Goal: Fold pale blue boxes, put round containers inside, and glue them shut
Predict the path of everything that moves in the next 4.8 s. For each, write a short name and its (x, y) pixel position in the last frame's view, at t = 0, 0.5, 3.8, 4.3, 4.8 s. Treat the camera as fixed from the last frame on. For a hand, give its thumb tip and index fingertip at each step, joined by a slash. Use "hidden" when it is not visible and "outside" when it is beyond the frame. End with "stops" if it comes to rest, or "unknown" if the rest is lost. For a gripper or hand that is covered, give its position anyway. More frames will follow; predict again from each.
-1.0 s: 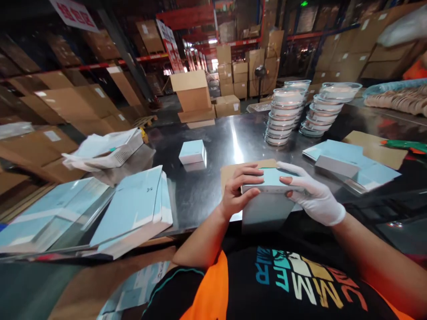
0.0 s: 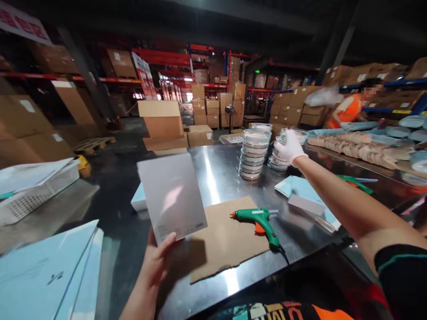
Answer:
pale blue folding box: (172, 197) (193, 213) (229, 228) (215, 230) (217, 232)
round clear lidded container: (257, 136) (258, 138) hidden (217, 216) hidden
left hand: (177, 229)/(162, 217) (191, 238)/(179, 228) (218, 256)/(205, 232) (193, 258)/(175, 218) (87, 276)/(133, 205)
right hand: (270, 139)/(279, 127) (260, 134)/(261, 136) (223, 201)/(225, 201) (236, 230)/(236, 200) unknown

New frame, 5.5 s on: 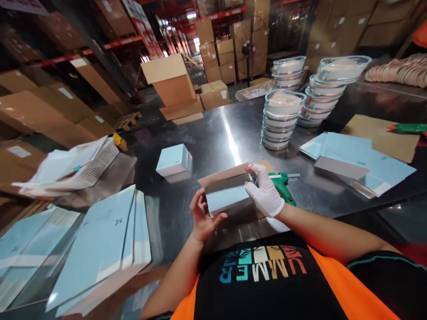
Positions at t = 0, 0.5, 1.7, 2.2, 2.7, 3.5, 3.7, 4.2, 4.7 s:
pale blue folding box: (230, 203) (195, 184) (237, 195) (232, 192) (229, 190) (232, 197) (241, 198) (230, 177) (199, 154)
green hot glue gun: (282, 184) (269, 183) (252, 193) (278, 166) (264, 175) stops
left hand: (226, 216)/(204, 191) (176, 198)/(172, 186) (232, 193)/(222, 183) (221, 194)/(214, 184) (214, 194)/(210, 184) (228, 215)/(231, 206) (229, 218)/(235, 208) (212, 186)/(216, 187) (188, 146)/(184, 149)
right hand: (244, 183)/(242, 172) (272, 192)/(277, 180) (254, 196)/(258, 201) (269, 174)/(266, 179) unknown

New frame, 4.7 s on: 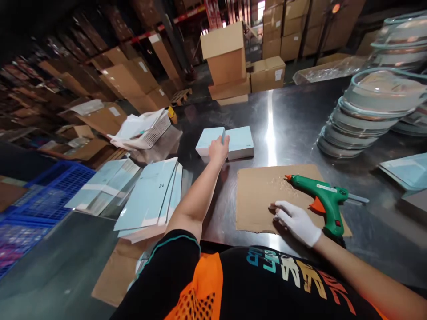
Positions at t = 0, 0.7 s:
left hand: (230, 132)/(225, 135) (235, 149)/(229, 141)

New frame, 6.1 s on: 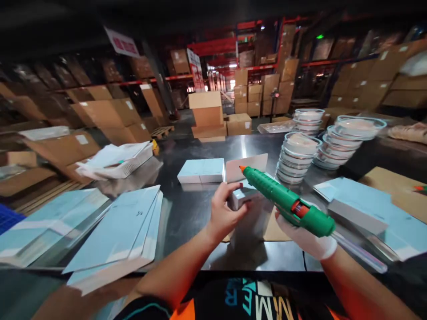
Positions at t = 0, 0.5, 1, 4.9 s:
pale blue folding box: (248, 204) (250, 207) (259, 218) (257, 220)
left hand: (251, 198)/(243, 185) (245, 199)/(237, 187) (247, 202)/(241, 190) (238, 241)/(233, 215)

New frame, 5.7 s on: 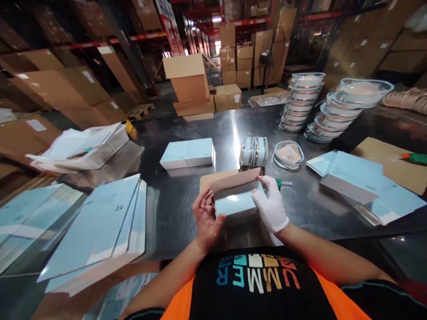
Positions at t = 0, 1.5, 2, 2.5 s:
pale blue folding box: (237, 206) (235, 199) (229, 199) (236, 212)
green hot glue gun: (278, 184) hidden (279, 194) (290, 195)
left hand: (226, 216)/(217, 196) (228, 202)/(220, 191) (218, 196)/(211, 188) (222, 206)/(213, 198)

